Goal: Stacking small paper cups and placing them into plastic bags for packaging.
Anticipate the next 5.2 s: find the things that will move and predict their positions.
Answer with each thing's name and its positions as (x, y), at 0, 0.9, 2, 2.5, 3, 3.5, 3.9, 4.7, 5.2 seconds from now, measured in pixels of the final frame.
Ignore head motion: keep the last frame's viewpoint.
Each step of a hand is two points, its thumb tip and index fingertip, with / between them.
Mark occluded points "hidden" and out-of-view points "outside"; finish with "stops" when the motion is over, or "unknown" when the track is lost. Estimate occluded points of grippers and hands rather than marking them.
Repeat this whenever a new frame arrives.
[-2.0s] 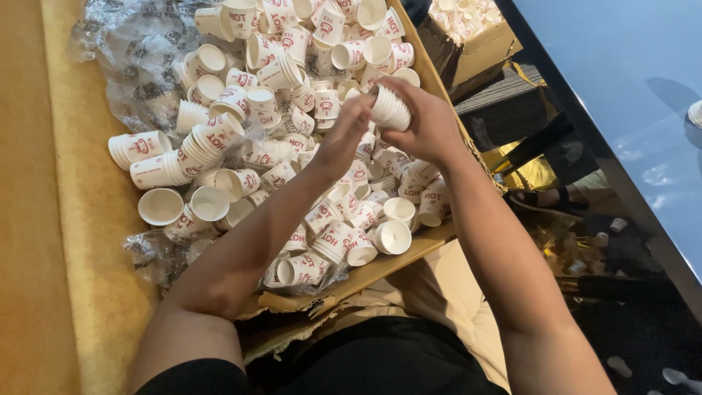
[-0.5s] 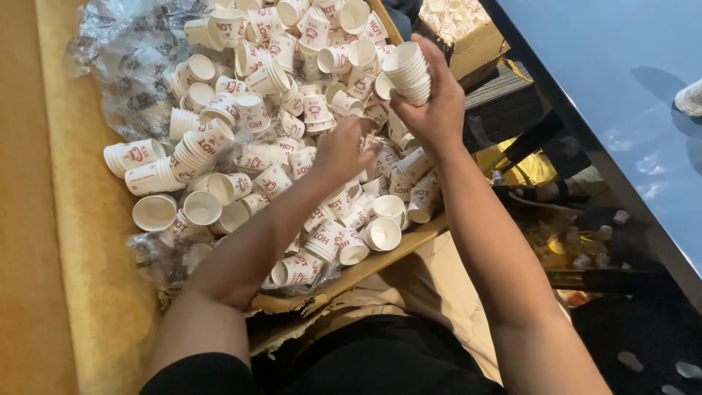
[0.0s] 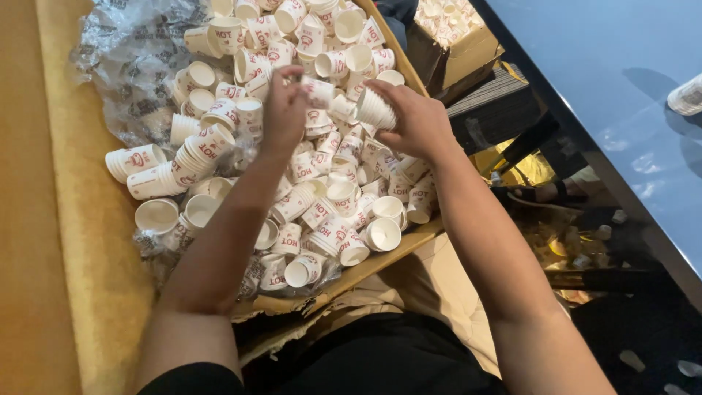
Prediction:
stack of white paper cups: (377, 109) (408, 73) (366, 114) (387, 81) (366, 107) (382, 91) (374, 108) (374, 94) (373, 109)
white paper cup with red print: hidden hidden hidden hidden hidden (328, 136) (340, 86) hidden hidden
left hand: (314, 97)/(313, 76) (379, 92)/(377, 84) (348, 100)/(357, 108) (339, 186)/(358, 150) (340, 96)/(340, 72) (339, 143)/(303, 143) (326, 88)/(333, 90) (334, 109)/(337, 108) (351, 108)/(357, 102)
right hand: (378, 130)/(375, 75) (399, 95)/(423, 36) (371, 144)/(356, 81) (386, 108)/(395, 46) (374, 138)/(366, 77) (384, 118)/(385, 55) (377, 142)/(367, 78) (380, 127)/(373, 61) (380, 138)/(366, 75)

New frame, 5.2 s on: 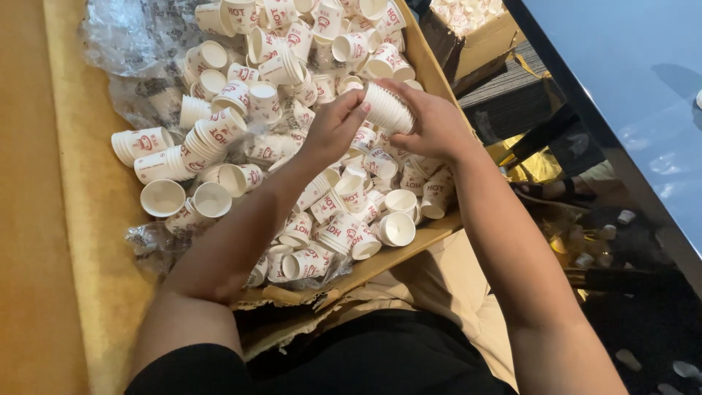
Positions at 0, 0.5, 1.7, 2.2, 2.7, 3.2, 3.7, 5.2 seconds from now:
stack of white paper cups: (387, 109) (404, 74) (419, 66) (386, 95) (399, 85) (396, 87) (369, 113) (384, 112)
left hand: (365, 107)/(371, 102) (381, 142)/(353, 91) (402, 151)/(417, 134) (349, 87)/(356, 85) (336, 177)/(354, 134) (348, 128)/(330, 98) (323, 67)/(351, 76) (352, 112)/(368, 82)
right hand: (394, 139)/(383, 75) (404, 111)/(406, 49) (416, 97)/(432, 36) (397, 133)/(390, 70) (402, 117)/(407, 53) (401, 120)/(401, 56) (389, 147)/(372, 90) (397, 140)/(386, 81)

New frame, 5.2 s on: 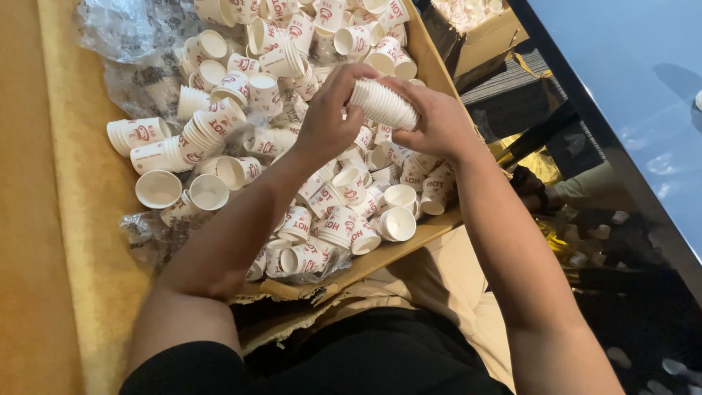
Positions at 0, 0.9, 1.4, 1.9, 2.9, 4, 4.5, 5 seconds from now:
stack of white paper cups: (385, 104) (387, 89) (379, 98) (389, 129) (392, 160) (428, 181) stops
left hand: (353, 105)/(370, 74) (315, 88)/(310, 42) (347, 98)/(376, 61) (383, 143)/(384, 90) (410, 230)/(415, 143) (426, 198)/(444, 136) (159, 28)/(120, 32) (163, 24)/(92, 15)
right hand: (397, 134)/(387, 74) (398, 122)/(396, 61) (392, 133)/(388, 72) (402, 150)/(426, 96) (417, 196)/(441, 144) (588, 203)/(622, 215) (588, 212)/(617, 218) (590, 222)/(632, 219)

